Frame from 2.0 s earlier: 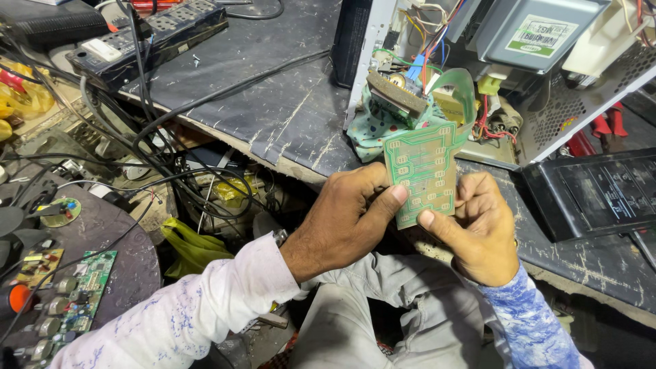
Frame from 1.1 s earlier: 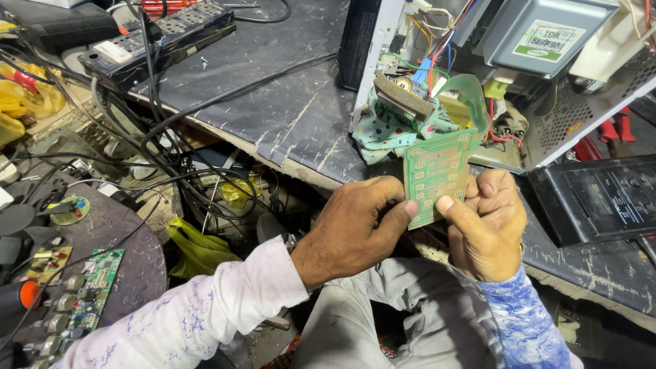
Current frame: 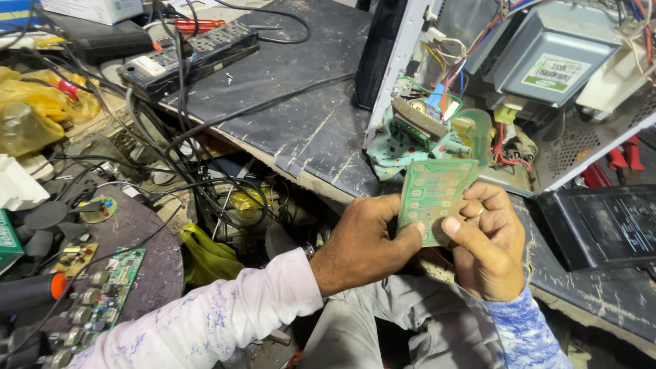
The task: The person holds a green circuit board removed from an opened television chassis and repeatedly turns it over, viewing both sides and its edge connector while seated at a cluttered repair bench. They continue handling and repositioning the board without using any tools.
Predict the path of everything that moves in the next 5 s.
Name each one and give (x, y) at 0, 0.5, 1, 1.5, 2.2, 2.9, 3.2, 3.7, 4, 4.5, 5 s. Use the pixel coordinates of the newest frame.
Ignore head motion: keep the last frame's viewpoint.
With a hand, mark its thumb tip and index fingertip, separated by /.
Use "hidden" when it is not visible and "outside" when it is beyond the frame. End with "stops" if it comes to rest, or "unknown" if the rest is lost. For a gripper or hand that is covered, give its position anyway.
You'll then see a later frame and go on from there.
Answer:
left hand: (420, 227)/(424, 214) (419, 221)/(419, 211) (420, 227)/(429, 210) (420, 230)/(425, 215) (423, 233)/(427, 218) (424, 235)/(430, 220) (421, 231)/(420, 221) (424, 239)/(423, 230) (419, 236)/(423, 223) (433, 249)/(410, 230) (416, 208)/(405, 201)
right hand: (454, 222)/(468, 193) (461, 228)/(471, 196) (453, 225)/(474, 204) (451, 228)/(481, 204) (443, 231)/(463, 206) (451, 219)/(482, 205) (451, 217)/(477, 201) (453, 216)/(481, 196) (452, 210)/(475, 191) (457, 206)/(492, 194) (449, 203)/(480, 186)

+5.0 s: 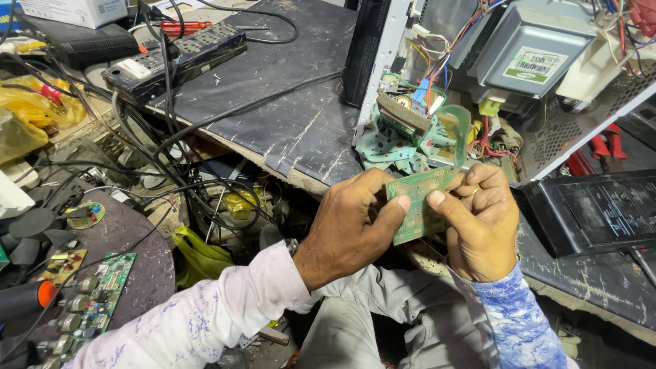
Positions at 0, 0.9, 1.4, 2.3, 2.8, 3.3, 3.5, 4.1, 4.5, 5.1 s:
green flexible keypad circuit board with ribbon: (420, 204) (412, 210) (402, 206) (416, 216) (421, 208) (422, 204) (421, 206) (418, 206) (418, 201) (418, 201)
left hand: (404, 201)/(393, 196) (399, 209)/(385, 209) (377, 211)/(372, 207) (398, 205)/(391, 206) (402, 202)/(397, 201) (399, 197)/(394, 198) (399, 198)/(392, 200) (398, 202)/(387, 202) (406, 204)/(391, 198) (391, 184)/(385, 184)
right hand: (438, 197)/(467, 178) (428, 203)/(458, 184) (416, 202)/(440, 174) (444, 206)/(461, 170) (442, 183)/(444, 147) (434, 177)/(436, 144) (438, 180)/(445, 145) (433, 181)/(445, 152) (433, 177)/(440, 131) (440, 177)/(454, 152)

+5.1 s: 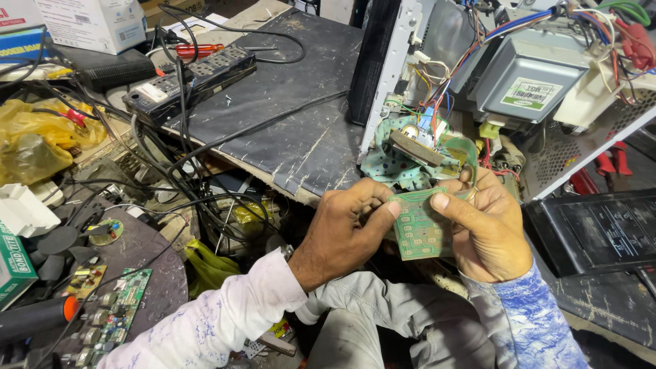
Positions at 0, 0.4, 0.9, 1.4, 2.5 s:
left hand: (395, 207)/(390, 206) (396, 210)/(392, 210) (396, 206)/(392, 208) (396, 209)/(392, 209) (391, 221)/(406, 183)
right hand: (443, 199)/(457, 174) (439, 201)/(453, 176) (448, 197)/(452, 171) (444, 198)/(453, 173) (455, 186)/(451, 175)

